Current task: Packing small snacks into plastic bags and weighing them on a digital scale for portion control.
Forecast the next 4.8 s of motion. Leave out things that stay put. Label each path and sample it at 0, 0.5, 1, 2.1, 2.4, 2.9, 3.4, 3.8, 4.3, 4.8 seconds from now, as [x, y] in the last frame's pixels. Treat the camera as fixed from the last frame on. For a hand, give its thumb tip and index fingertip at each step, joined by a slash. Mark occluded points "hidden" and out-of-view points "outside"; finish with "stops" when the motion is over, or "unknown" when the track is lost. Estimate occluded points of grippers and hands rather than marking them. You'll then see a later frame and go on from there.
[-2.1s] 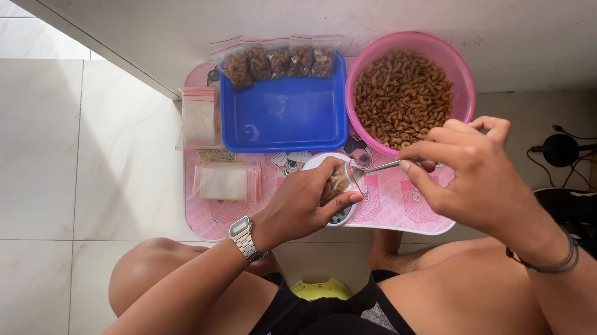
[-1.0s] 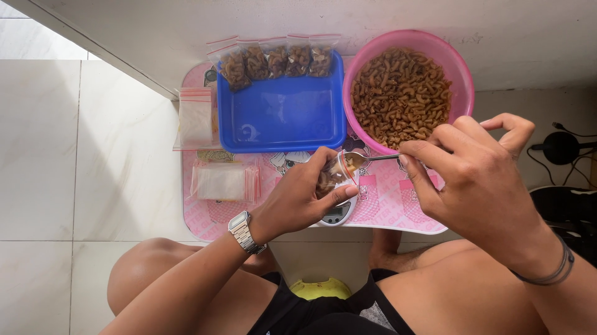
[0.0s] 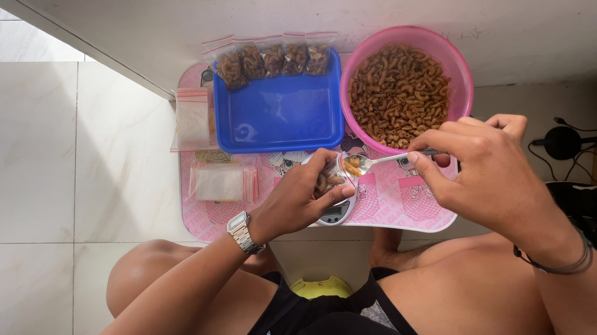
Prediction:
metal spoon: [390, 158] [433, 113] [396, 157] [390, 153] [416, 132] [427, 120] [393, 139] [386, 131] stops
small zip bag of snacks: [330, 181] [331, 177] [331, 178] [325, 173] [328, 174] [329, 176] [327, 169] [333, 183] [343, 186] [339, 185]
left hand: [352, 190]/[343, 166] [349, 189]/[341, 170] [352, 194]/[341, 167] [345, 185]/[335, 166] [346, 186]/[337, 167] [347, 189]/[339, 165] [341, 179]/[335, 156] [328, 160]/[330, 166] [339, 179]/[341, 181] [335, 174]/[337, 179]
right hand: [414, 157]/[410, 159] [457, 114]/[458, 118] [424, 141]/[426, 154] [419, 147]/[420, 156] [441, 130]/[442, 136] [471, 138]/[435, 113] [417, 166]/[408, 157] [400, 143]/[398, 127] [351, 179]/[354, 176] [347, 174]/[347, 174]

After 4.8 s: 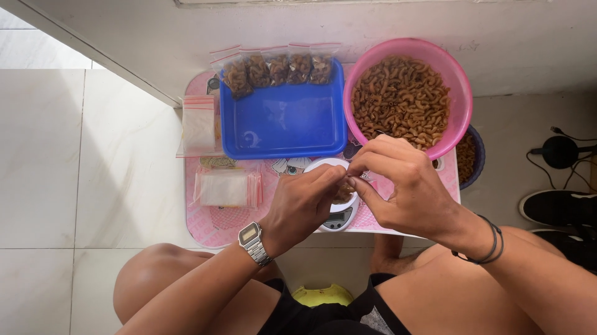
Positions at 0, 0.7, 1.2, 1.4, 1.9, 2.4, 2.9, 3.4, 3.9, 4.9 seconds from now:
small zip bag of snacks: [344, 189] [349, 182] [348, 177] [347, 172] [350, 169] [343, 166] [352, 164] [344, 165] [336, 180] [335, 184]
left hand: [340, 178]/[342, 183] [348, 177]/[344, 180] [350, 178]/[347, 175] [345, 172]/[343, 172] [358, 195]/[347, 154] [347, 175]/[343, 164] [352, 179]/[342, 157] [327, 172]/[318, 158] [320, 189]/[317, 167] [315, 188]/[310, 178]
right hand: [352, 178]/[352, 178] [360, 175]/[363, 183] [350, 174]/[354, 177] [347, 170]/[353, 172] [364, 164]/[371, 170] [352, 170]/[350, 152] [356, 169]/[354, 153] [365, 167]/[352, 150] [356, 175]/[349, 173] [375, 191]/[377, 181]

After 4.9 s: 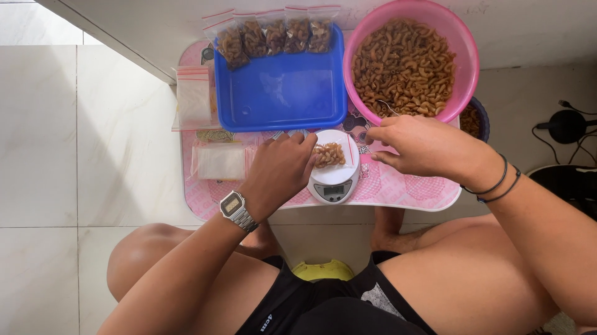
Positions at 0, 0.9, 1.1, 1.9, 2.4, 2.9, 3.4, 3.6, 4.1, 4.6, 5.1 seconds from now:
small zip bag of snacks: [331, 154] [331, 154] [331, 154] [348, 142] [351, 143] [350, 141] [344, 138] [351, 133] [348, 139] [341, 128] [343, 140]
left hand: [315, 158]/[309, 148] [321, 164]/[322, 151] [328, 167]/[329, 149] [332, 154]/[339, 134] [341, 157]/[342, 136] [361, 165]/[344, 144] [360, 160]/[354, 157] [357, 155]/[357, 158] [352, 151]/[357, 157] [333, 143]/[337, 152] [363, 152]/[348, 128]
right hand: [376, 159]/[379, 150] [383, 168]/[386, 157] [380, 168]/[382, 156] [373, 145]/[377, 139] [360, 142]/[361, 141] [356, 143]/[362, 144] [352, 149]/[356, 150] [354, 147]/[360, 151] [355, 147]/[364, 152] [361, 141]/[360, 138] [367, 139]/[353, 139]

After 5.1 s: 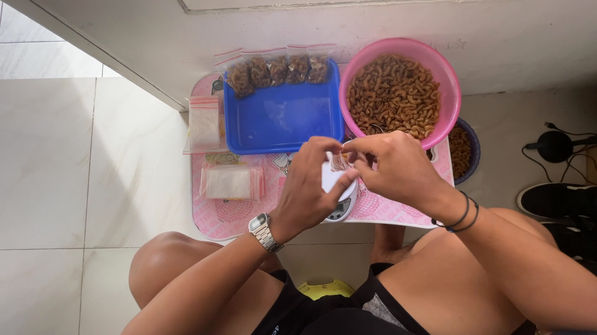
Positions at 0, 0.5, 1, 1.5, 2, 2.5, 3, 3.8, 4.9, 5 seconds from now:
metal spoon: [379, 128] [379, 128] [399, 143] [393, 138] [405, 110] [384, 145] [378, 146] [378, 145] [420, 107] [419, 121]
small zip bag of snacks: [338, 161] [345, 162] [339, 166] [336, 169] [330, 171] [332, 171] [332, 169] [333, 167] [328, 163] [331, 161]
left hand: [356, 172]/[342, 150] [362, 177]/[354, 150] [352, 170]/[344, 154] [349, 179]/[340, 154] [347, 183]/[336, 160] [351, 182]/[338, 157] [351, 179]/[338, 157] [348, 177]/[336, 155] [346, 169]/[333, 150] [329, 149]/[333, 151]
right hand: [360, 160]/[347, 160] [368, 165]/[341, 161] [403, 133]/[402, 137] [402, 148]/[409, 153] [452, 114]/[430, 114] [406, 131]/[405, 145] [395, 136]/[392, 145] [394, 138]/[391, 146] [456, 123]/[430, 105] [455, 139]/[425, 121]

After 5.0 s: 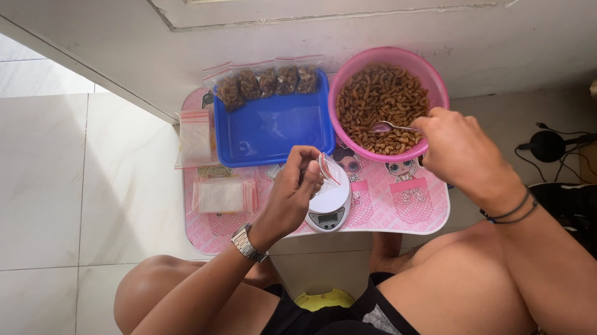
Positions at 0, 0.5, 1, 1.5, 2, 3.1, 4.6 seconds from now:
metal spoon: [408, 129] [380, 145] [392, 154] stops
small zip bag of snacks: [321, 173] [321, 174] [319, 178] [325, 185] [328, 192] [331, 162] [324, 183]
left hand: [317, 162]/[323, 163] [318, 163]/[319, 167] [325, 171]/[325, 175] [334, 177]/[331, 176] [327, 174]/[327, 177] [326, 172]/[311, 152] [304, 191]/[303, 181]
right hand: [445, 147]/[414, 128] [391, 168]/[397, 162] [332, 180]/[333, 172] [335, 182]/[340, 184] [333, 184]/[343, 188] [338, 170]/[335, 161] [344, 187]/[345, 182]

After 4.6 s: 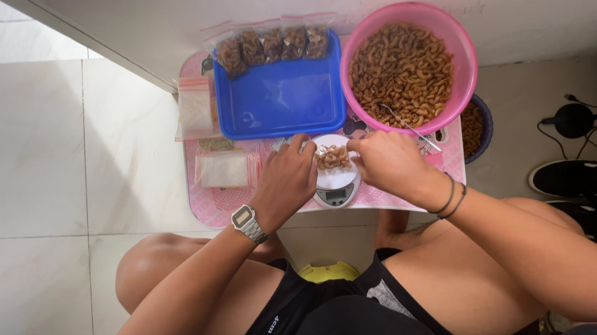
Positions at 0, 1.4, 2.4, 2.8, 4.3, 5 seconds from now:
small zip bag of snacks: [333, 157] [342, 157] [354, 151] [344, 153] [344, 165] [349, 173]
left hand: [312, 166]/[312, 155] [332, 170]/[332, 151] [352, 165]/[337, 171] [340, 159]/[341, 167] [336, 167]/[332, 172] [373, 196]/[363, 139]
right hand: [356, 162]/[356, 157] [384, 177]/[385, 166] [348, 171]/[355, 171] [343, 172]/[350, 170] [353, 154]/[362, 160] [357, 170]/[366, 173]

